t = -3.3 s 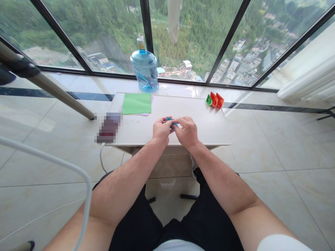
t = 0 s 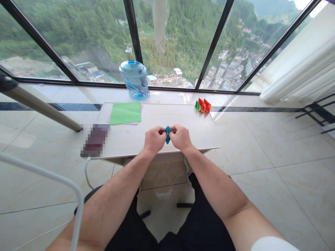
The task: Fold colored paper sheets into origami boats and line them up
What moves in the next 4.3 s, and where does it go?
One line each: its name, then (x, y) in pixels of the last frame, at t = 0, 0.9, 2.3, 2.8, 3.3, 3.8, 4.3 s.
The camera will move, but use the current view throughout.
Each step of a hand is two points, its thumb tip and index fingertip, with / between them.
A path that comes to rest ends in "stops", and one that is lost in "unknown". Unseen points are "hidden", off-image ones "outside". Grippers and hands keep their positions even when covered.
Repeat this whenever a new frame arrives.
blue origami boat: (167, 134) (167, 135) (171, 120) (193, 105) stops
left hand: (165, 133)/(168, 133) (168, 132)/(167, 134) (169, 131)/(168, 129) (172, 138)/(173, 136) stops
right hand: (171, 132)/(169, 132) (170, 134)/(167, 133) (175, 126)/(173, 129) (194, 111)/(191, 112) unknown

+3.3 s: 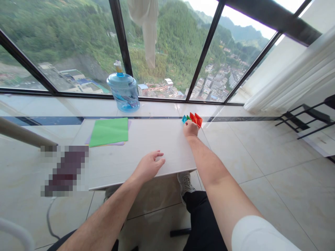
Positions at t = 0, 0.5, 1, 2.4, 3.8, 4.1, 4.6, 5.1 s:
green paper sheet: (109, 132) (109, 132) (109, 132) (113, 133) (112, 129) (127, 134) (152, 148) (159, 145)
left hand: (164, 159)/(165, 156) (164, 159)/(165, 156) (164, 159)/(164, 155) (123, 149)/(121, 143) (124, 145)/(122, 139) (115, 138)/(108, 131) (141, 147)/(136, 148) (148, 147)/(140, 147)

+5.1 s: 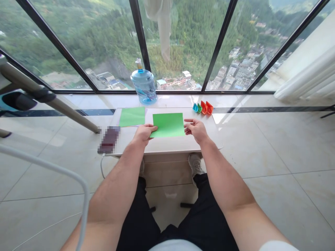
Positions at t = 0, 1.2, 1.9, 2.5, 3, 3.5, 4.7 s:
green paper sheet: (169, 125) (167, 123) (169, 124) (169, 125) (174, 146) (170, 139) (169, 138)
left hand: (161, 128)/(155, 127) (159, 124)/(154, 126) (160, 124)/(157, 124) (159, 124)/(157, 124) (169, 137)/(168, 135) (169, 127)/(167, 129) (165, 124)/(164, 128)
right hand: (185, 125)/(184, 122) (177, 123)/(180, 126) (178, 123)/(181, 126) (178, 123)/(182, 127) (169, 134)/(171, 135) (170, 126)/(174, 130) (172, 125)/(175, 130)

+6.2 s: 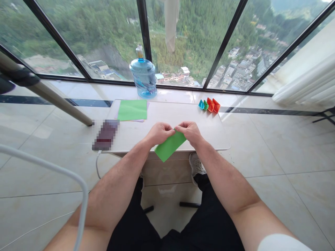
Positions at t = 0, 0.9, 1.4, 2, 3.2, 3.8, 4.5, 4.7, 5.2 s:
green paper sheet: (170, 146) (182, 129) (175, 136) (174, 134) (172, 137) (172, 138) (172, 137) (173, 139) (177, 137)
left hand: (176, 132)/(172, 136) (168, 129)/(165, 132) (172, 130)/(171, 133) (166, 130)/(166, 131) (170, 135)/(172, 133) (170, 136)/(174, 133) (171, 137)/(174, 137) (171, 139)/(175, 138) (176, 142)/(176, 136)
right hand: (174, 127)/(177, 130) (191, 117)/(193, 120) (179, 122)/(181, 125) (180, 123)/(183, 125) (177, 137)/(172, 136) (177, 138)/(172, 137) (176, 138)/(172, 137) (177, 138)/(172, 138) (182, 134)/(177, 131)

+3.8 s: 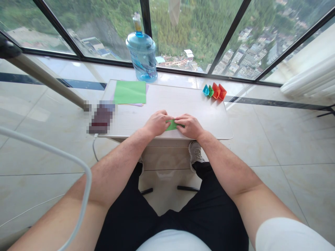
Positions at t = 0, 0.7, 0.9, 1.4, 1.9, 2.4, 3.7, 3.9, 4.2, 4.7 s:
green paper sheet: (172, 125) (173, 124) (173, 126) (178, 124) (178, 123) (179, 121) (179, 122) (179, 122) (178, 122) (176, 120)
left hand: (171, 122)/(174, 120) (171, 123)/(175, 124) (171, 125)/(176, 125) (176, 129)/(176, 123) (179, 132)/(179, 123) (179, 133)/(180, 122) (181, 133)/(181, 121) (181, 133)/(181, 121) (180, 133)/(181, 121) (170, 122)/(171, 116)
right hand: (177, 125)/(172, 124) (177, 125)/(172, 124) (177, 125)/(172, 125) (183, 121)/(178, 117) (185, 119)/(180, 115) (193, 117)/(188, 109) (185, 122)/(178, 118) (184, 122)/(177, 117) (184, 119)/(180, 114) (187, 122)/(180, 118)

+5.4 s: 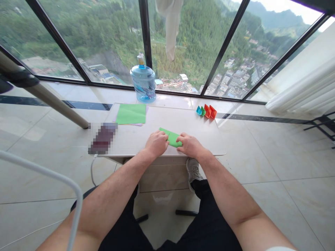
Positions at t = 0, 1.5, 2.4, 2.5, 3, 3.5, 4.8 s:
left hand: (168, 141)/(167, 143) (169, 143)/(169, 142) (169, 144)/(174, 142) stops
right hand: (178, 149)/(177, 143) (181, 139)/(180, 132) (183, 139)/(179, 140) (182, 139)/(180, 140) (181, 134)/(181, 135) (178, 131)/(179, 133) (177, 131)/(178, 132)

